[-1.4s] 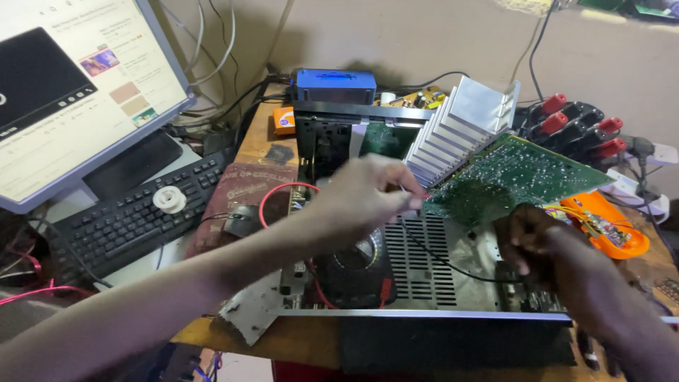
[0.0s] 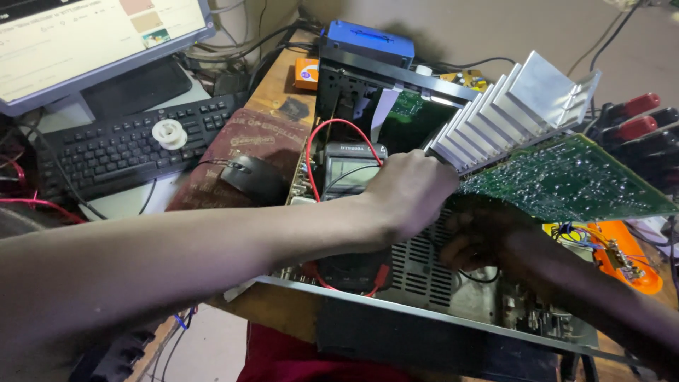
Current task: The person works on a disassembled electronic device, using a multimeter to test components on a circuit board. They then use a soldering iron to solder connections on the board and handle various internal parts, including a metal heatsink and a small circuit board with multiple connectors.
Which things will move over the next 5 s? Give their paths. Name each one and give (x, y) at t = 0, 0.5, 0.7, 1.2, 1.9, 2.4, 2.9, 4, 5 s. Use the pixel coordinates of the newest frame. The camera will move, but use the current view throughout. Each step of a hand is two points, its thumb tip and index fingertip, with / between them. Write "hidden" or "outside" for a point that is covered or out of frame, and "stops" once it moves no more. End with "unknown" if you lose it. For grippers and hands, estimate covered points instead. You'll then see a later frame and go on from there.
black digital multimeter: (353, 210) (353, 210) (353, 210) (353, 210) (353, 210) (353, 210) (353, 210) (353, 210) (351, 149)
red multimeter probe lead: (316, 133) (317, 131) (316, 131) (320, 135) (319, 135) (318, 137) (319, 138) (320, 134) (340, 75)
black multimeter probe lead: (480, 280) (477, 277) (475, 276) (478, 277) (476, 277) (475, 277) (477, 278) (476, 274) (438, 207)
left hand: (430, 196)/(429, 199) (437, 193)/(434, 196) (439, 194)/(436, 194) (430, 190)/(438, 192) (430, 193)/(438, 192) (444, 192)/(440, 192) (443, 197)/(438, 196) (433, 192)/(438, 190) outside
right hand: (469, 202)/(455, 216) (456, 208)/(442, 212) (455, 204)/(439, 210) (460, 209)/(446, 221) (455, 212)/(443, 216) (457, 207)/(444, 209) (461, 207)/(441, 212) (464, 210)/(447, 213) (369, 163)/(385, 177)

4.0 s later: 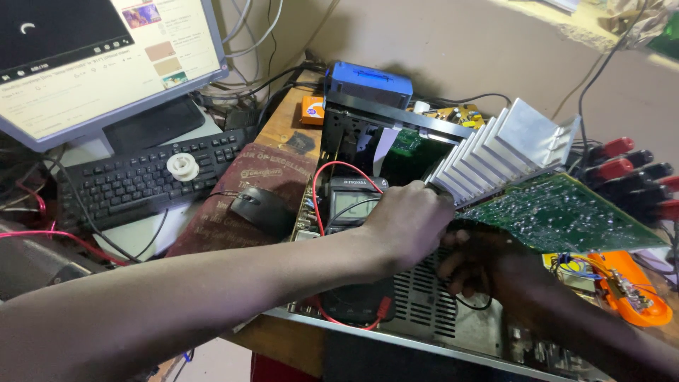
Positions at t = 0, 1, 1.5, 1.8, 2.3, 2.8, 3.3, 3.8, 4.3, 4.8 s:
black digital multimeter: (355, 231) (351, 184) (468, 167) outside outside (601, 331) (573, 305) (577, 305) stops
red multimeter probe lead: (321, 170) (339, 120) (409, 98) (627, 195) outside (655, 329) (626, 339) (630, 338) outside outside
black multimeter probe lead: (475, 307) (431, 240) outside outside outside (596, 308) (582, 295) (582, 295) hidden hidden
amplifier board with metal heatsink: (541, 189) (541, 189) (541, 189) (541, 189) (541, 189) (541, 189) (541, 189) (541, 189) (541, 189) (475, 147)
left hand: (429, 224)/(434, 223) (341, 49)/(368, 55) (367, 39)/(401, 55) (627, 216)/(618, 167) outside outside outside outside outside (489, 111)/(554, 17)
right hand: (460, 242)/(444, 244) (367, 197)/(383, 210) (476, 179)/(491, 131) outside outside (601, 334)/(614, 318) (589, 331)/(587, 307) (604, 326)/(589, 318) (605, 353)/(609, 322) (661, 244)/(638, 220)

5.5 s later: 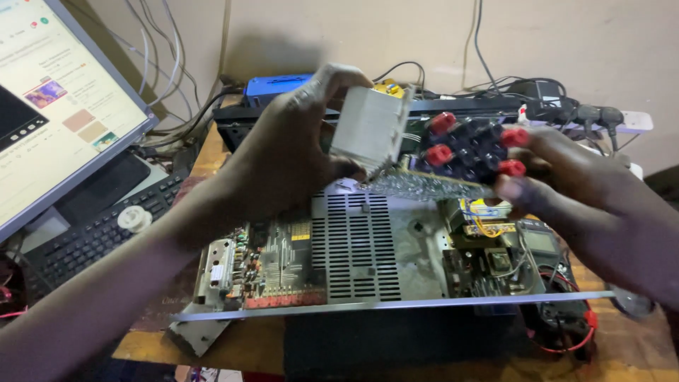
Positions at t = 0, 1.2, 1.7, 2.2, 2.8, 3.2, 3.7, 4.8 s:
amplifier board with metal heatsink: (416, 154) (393, 235) (390, 237) (384, 224) (370, 226) (364, 213) (368, 194) (377, 188)
left hand: (366, 175)/(363, 92) (342, 289)/(379, 261) (362, 226)/(321, 219) (354, 218)/(336, 206) (337, 241)/(317, 202) (329, 217)/(312, 200) (332, 202)/(301, 173) (341, 199)/(329, 191)
right hand: (500, 182)/(482, 147) (475, 294)/(446, 269) (464, 305)/(440, 281) (456, 295)/(435, 272) (453, 269)/(430, 271) (478, 255)/(458, 243) (486, 210)/(476, 204) (474, 186)/(464, 182)

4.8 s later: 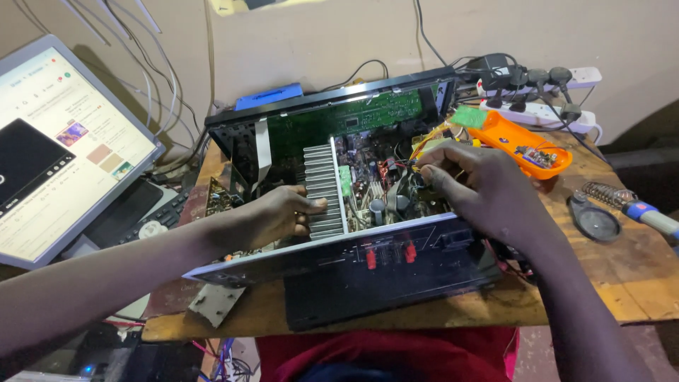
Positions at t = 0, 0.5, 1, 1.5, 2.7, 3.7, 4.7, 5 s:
amplifier board with metal heatsink: (355, 189) (355, 191) (349, 191) (351, 190) (357, 173) (364, 202) stops
green circuit board with connector row: (233, 218) (233, 218) (233, 218) (233, 218) (233, 218) (283, 232) (306, 246) (308, 254)
left hand: (326, 204)/(314, 198) (324, 212)/(312, 204) (358, 197)/(309, 137) (358, 198)/(319, 147) (344, 158)/(326, 130) (240, 169)/(232, 177) (267, 225)/(281, 210) (275, 283)/(256, 211)
right hand: (427, 171)/(421, 170) (423, 178)/(421, 178) (410, 261)/(406, 218) (411, 230)/(415, 224) (428, 202)/(413, 193) (362, 279)/(340, 233) (424, 323)/(384, 258) (425, 318)/(380, 248)

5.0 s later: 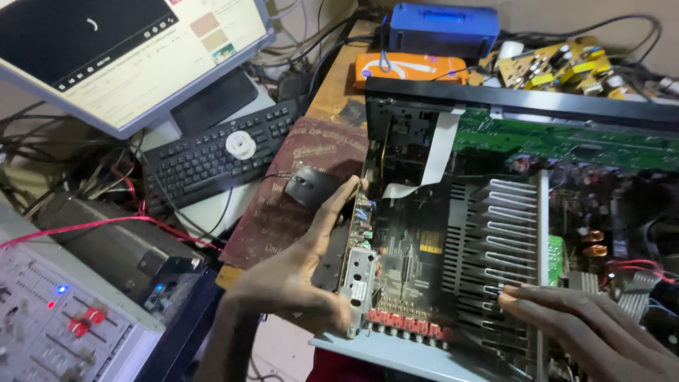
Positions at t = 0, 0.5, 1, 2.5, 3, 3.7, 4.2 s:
green circuit board with connector row: (401, 271) (387, 257) (385, 252) (462, 158) (466, 45) (464, 30) (514, 25)
left hand: (350, 311)/(354, 181) (316, 323)/(341, 172) (336, 313)/(350, 171) (384, 21)/outside (431, 25)/outside (431, 28)/outside (424, 66)/outside
right hand: outside/(497, 297) outside/(488, 297) outside/(462, 326) (526, 206)/(516, 138) outside outside outside

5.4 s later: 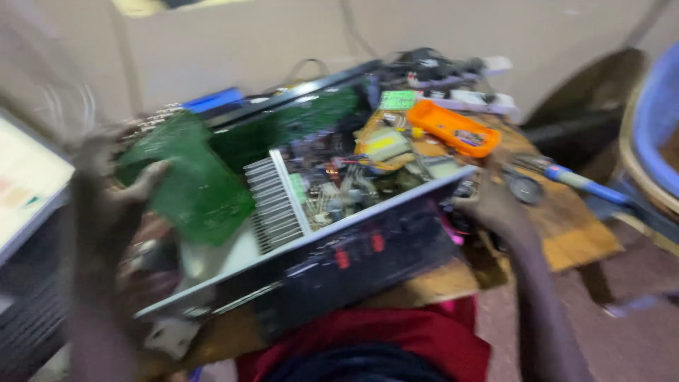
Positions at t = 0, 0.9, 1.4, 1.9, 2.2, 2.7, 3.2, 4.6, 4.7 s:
black digital multimeter: (451, 186) (358, 204) (235, 229) (220, 255) (171, 297) stops
red multimeter probe lead: hidden hidden (298, 178) (285, 212) (291, 191) (373, 134) hidden (328, 182) (314, 199)
black multimeter probe lead: hidden hidden (265, 151) (247, 185) (252, 229) (222, 179) (237, 264) (291, 288) (323, 273)
green circuit board with connector row: (191, 178) (152, 201) (160, 209) (6, 304) stops
left hand: (162, 165)/(136, 124) (146, 185)/(72, 155) (150, 192)/(93, 175) (259, 252)/(252, 194) (251, 224)/(251, 204) (188, 209)/(199, 193) (208, 300)/(215, 286) (232, 315)/(263, 315) (210, 306)/(238, 249)

